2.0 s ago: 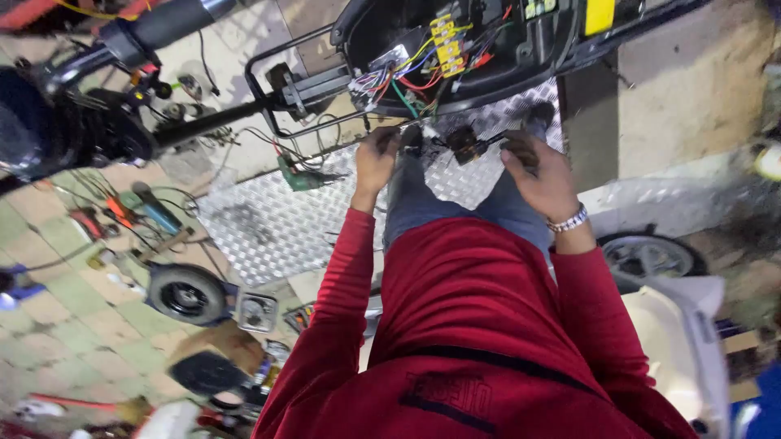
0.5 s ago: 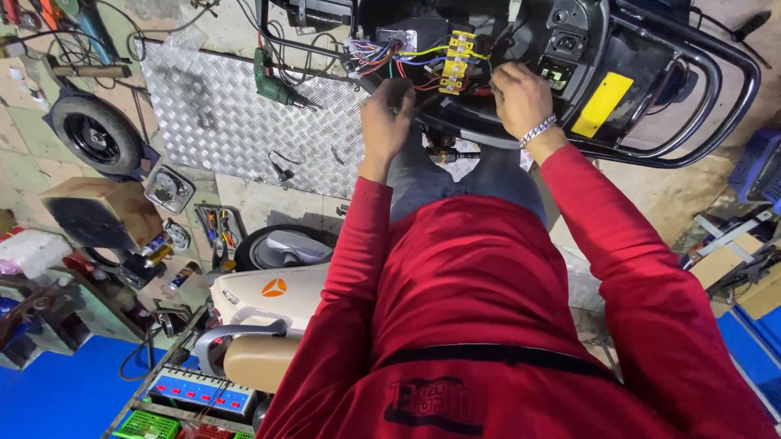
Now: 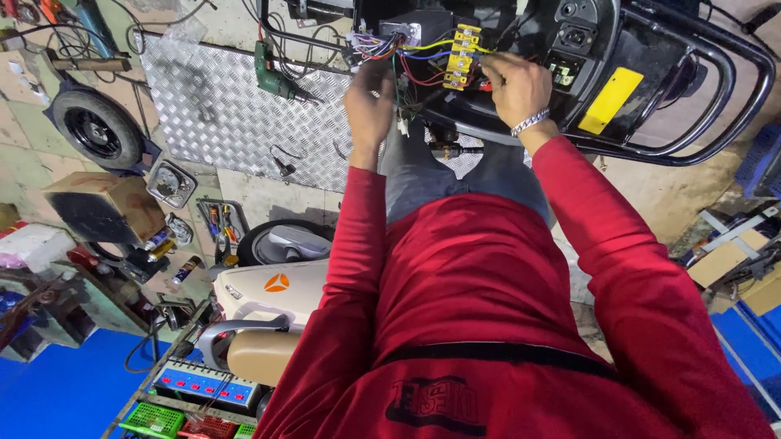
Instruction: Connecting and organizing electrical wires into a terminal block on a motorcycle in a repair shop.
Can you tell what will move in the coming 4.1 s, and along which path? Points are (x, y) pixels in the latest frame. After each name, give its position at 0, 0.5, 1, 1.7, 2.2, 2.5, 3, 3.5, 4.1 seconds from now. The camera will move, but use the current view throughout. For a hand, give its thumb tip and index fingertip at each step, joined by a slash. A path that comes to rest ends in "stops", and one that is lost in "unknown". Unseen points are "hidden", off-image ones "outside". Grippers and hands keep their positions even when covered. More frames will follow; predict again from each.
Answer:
left hand: (391, 74)/(390, 66) (407, 114)/(402, 95) (467, 59)/(465, 54) (462, 62)/(458, 56) (463, 58)/(456, 53) (462, 58)/(453, 59) (466, 64)/(462, 50) (461, 64)/(455, 63) (441, 63)/(435, 68)
right hand: (482, 66)/(480, 59) (483, 69)/(484, 63) (485, 49)/(490, 39) (483, 60)/(490, 49) (484, 61)/(491, 49) (484, 59)/(491, 49) (483, 60)/(490, 50) (484, 60)/(490, 51) (478, 64)/(475, 55)

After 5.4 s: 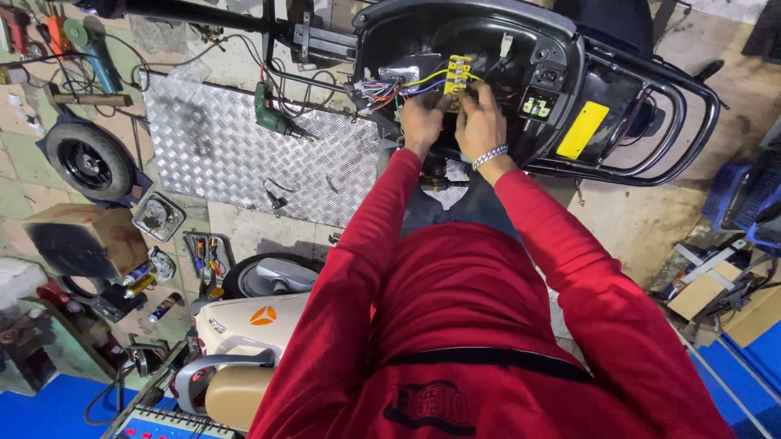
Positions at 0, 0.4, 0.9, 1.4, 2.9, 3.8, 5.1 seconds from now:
left hand: (450, 95)/(446, 96) (447, 98)/(442, 94) (447, 102)/(442, 99) (392, 118)/(400, 105) (436, 98)/(424, 93) (442, 97)/(447, 91) (447, 95)/(450, 95)
right hand: (463, 111)/(457, 92) (459, 97)/(468, 92) (456, 92)/(462, 91) (454, 96)/(461, 97) (445, 96)/(452, 93) (439, 93)/(445, 94) (455, 93)/(454, 89)

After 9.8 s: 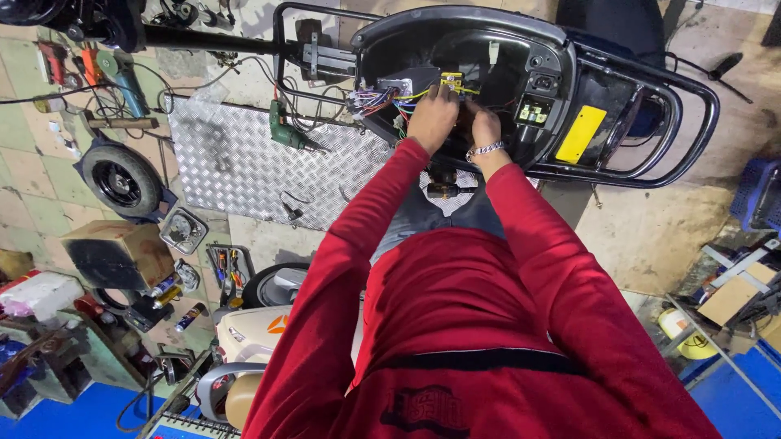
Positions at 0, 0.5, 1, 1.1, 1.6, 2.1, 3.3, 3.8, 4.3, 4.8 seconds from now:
left hand: (452, 101)/(452, 97) (447, 96)/(445, 96) (457, 98)/(454, 99) (460, 105)/(457, 108) (451, 95)/(448, 94) (460, 102)/(457, 107) (423, 92)/(423, 84) (436, 104)/(428, 90) (394, 179)/(387, 174) (339, 259)/(338, 253)
right hand: (461, 103)/(455, 96) (457, 99)/(460, 95) (461, 106)/(458, 94) (465, 108)/(462, 98) (460, 106)/(455, 96) (465, 108)/(462, 100) (459, 98)/(465, 109) (463, 100)/(464, 102) (413, 145)/(410, 132) (347, 259)/(343, 250)

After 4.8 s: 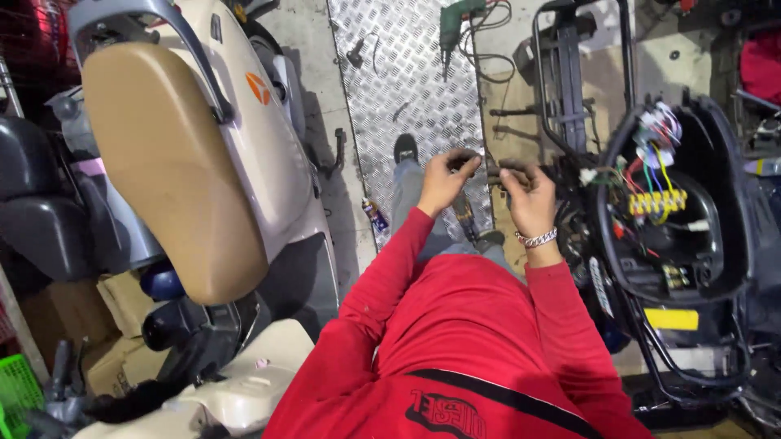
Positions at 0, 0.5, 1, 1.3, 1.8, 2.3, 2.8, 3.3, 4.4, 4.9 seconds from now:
T-handle socket wrench: hidden hidden hidden hidden hidden hidden hidden outside hidden (621, 292)
left hand: (479, 159)/(477, 154) (342, 66)/(345, 65) outside outside (433, 34)/(439, 34) (629, 31)/(627, 30) outside outside outside (582, 164)/(584, 165)
right hand: (497, 169)/(499, 161) (347, 55)/(348, 49) outside outside (434, 31)/(443, 28) (611, 83)/(621, 78) outside outside unknown

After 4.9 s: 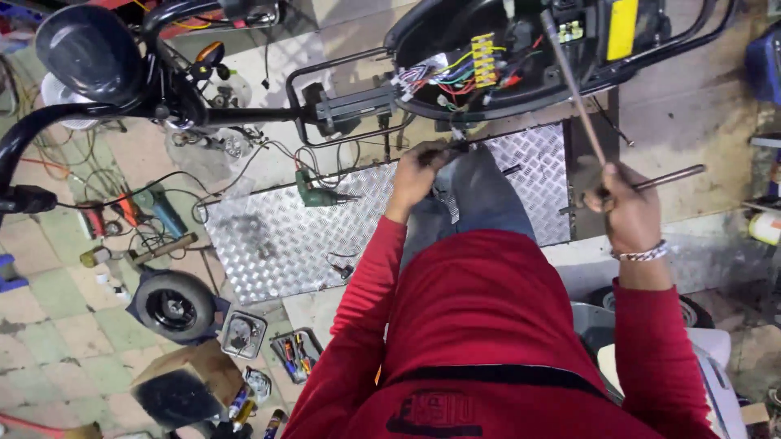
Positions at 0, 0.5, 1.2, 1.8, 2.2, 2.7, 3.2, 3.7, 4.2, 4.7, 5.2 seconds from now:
yellow terminal block with wires: (483, 60) (483, 60) (482, 38) (485, 33) (486, 34) (483, 32) (483, 36) (483, 37) (482, 37) (481, 52) (491, 46)
T-handle socket wrench: (586, 122) (609, 111) (603, 29) (579, 27) (566, 18) outside (575, 9) (567, 10) outside (579, 9) (570, 46)
left hand: (447, 152)/(448, 146) (488, 94)/(491, 89) (472, 66)/(467, 70) (478, 56)/(484, 53) (479, 61)/(485, 56) (478, 55)/(486, 55) (475, 61)/(482, 59) (475, 61)/(481, 59) (475, 59)/(481, 58) (464, 65)/(467, 72) (476, 43)/(474, 52)
right hand: (606, 165)/(593, 174) (649, 144)/(642, 167) (671, 10)/(668, 29) (642, 5)/(640, 8) outside outside (560, 21)/(562, 11) (548, 23)/(546, 12) (547, 14)/outside outside (628, 42)/(609, 31)

